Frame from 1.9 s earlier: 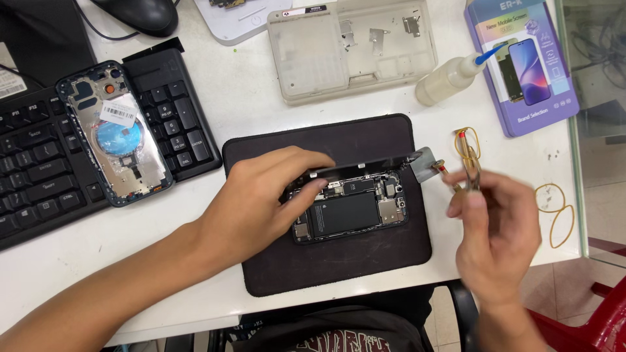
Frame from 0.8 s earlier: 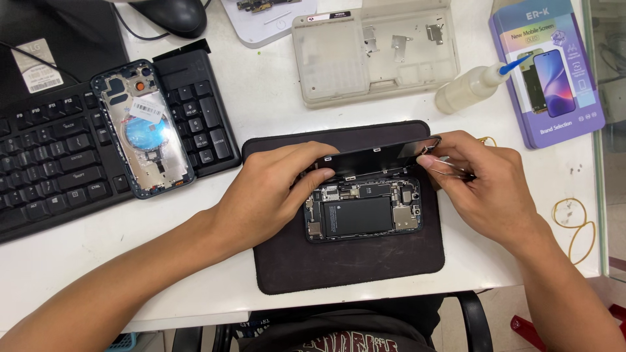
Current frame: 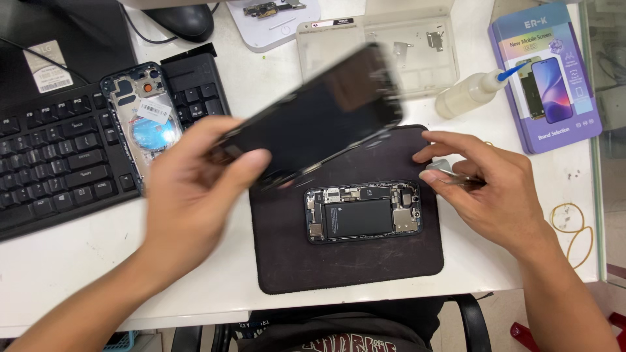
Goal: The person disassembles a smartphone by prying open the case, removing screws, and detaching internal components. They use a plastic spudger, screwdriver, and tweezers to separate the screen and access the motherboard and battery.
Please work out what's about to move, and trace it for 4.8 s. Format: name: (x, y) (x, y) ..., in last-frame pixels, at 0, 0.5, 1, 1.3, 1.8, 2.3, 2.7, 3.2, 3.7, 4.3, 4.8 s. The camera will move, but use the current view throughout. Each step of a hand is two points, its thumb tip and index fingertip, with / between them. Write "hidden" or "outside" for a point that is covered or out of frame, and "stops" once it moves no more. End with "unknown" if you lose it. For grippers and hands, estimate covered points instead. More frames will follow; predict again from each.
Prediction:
black phone screen panel: (308, 119) (3, 183) (11, 168) stops
opened phone body with battery: (363, 212) (363, 212) (363, 212) (363, 212) (372, 210) (345, 236) (343, 217) (350, 227) (352, 207) (357, 197) (363, 226)
curved metal tweezers: (458, 176) (479, 182) (562, 177) (558, 171) (567, 169) (572, 168) (569, 169) (569, 167) (568, 170) (568, 169) (549, 169)
left hand: (253, 162)/(255, 141) outside/(3, 238) (3, 223)/(21, 225) (31, 220)/(33, 237) (357, 251)/(366, 180) (330, 233)/(360, 241) (328, 224)/(362, 208) (357, 245)/(350, 199) (365, 252)/(322, 188) (373, 229)/(331, 166) (320, 269)/(337, 156)
right hand: (424, 175)/(428, 136) (461, 183)/(469, 162) (545, 175)/(557, 160) (541, 171)/(554, 155) (558, 173)/(567, 159) (557, 170)/(567, 158) (557, 170)/(565, 158) (554, 172)/(565, 160) (551, 168)/(563, 159) (552, 168)/(562, 155) (530, 168)/(548, 154)

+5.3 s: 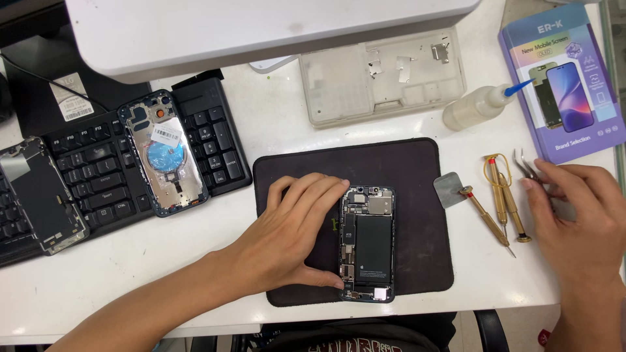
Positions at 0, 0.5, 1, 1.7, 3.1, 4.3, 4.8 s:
opened phone body with battery: (368, 243) (373, 244) (374, 245) (373, 240) (366, 224) (367, 234) (367, 237)
curved metal tweezers: (533, 174) (512, 188) stops
gold screwdriver with red band: (488, 220) (488, 220) (488, 220) (488, 220) (506, 214) (450, 199) (450, 199)
left hand: (339, 296)/(340, 183) (337, 294)/(338, 183) (334, 292)/(333, 185) (367, 328)/(330, 214) (320, 268)/(325, 186) (325, 274)/(322, 189) (324, 276)/(321, 190)
right hand: (531, 181)/(541, 167) (438, 222)/(440, 208) (385, 202)/(387, 189) (441, 220)/(443, 204) (511, 200)/(517, 190) (353, 215)/(345, 201) (351, 216)/(339, 203)

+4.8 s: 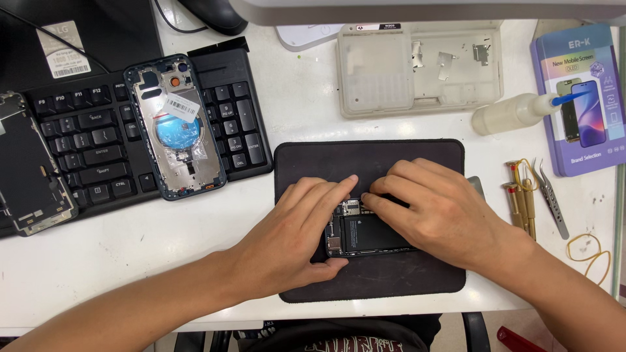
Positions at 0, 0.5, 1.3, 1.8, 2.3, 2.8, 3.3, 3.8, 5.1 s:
opened phone body with battery: (374, 229) (367, 231) (379, 227) (376, 232) (385, 228) (385, 229) (387, 229) (379, 229) (370, 230)
right hand: (380, 210)/(370, 196) (381, 211)/(367, 196) (382, 210)/(374, 196) (395, 218)/(375, 195) (384, 209)/(374, 198) (379, 212)/(377, 199) (373, 207)/(377, 197) (378, 223)/(380, 214) (370, 220)/(374, 211)

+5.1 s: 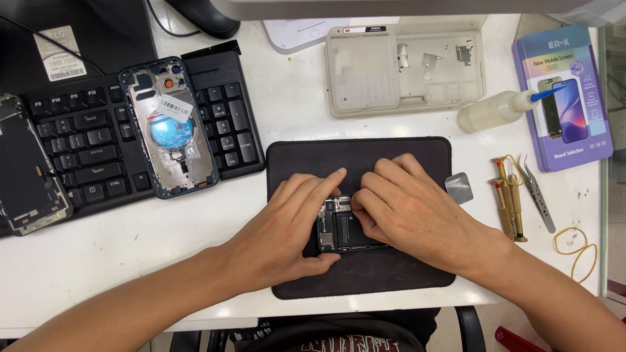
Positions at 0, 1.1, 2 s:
opened phone body with battery: (360, 225) (368, 225) (374, 223)
right hand: (360, 216)/(363, 206) (366, 225)/(361, 211) (389, 218)/(378, 201)

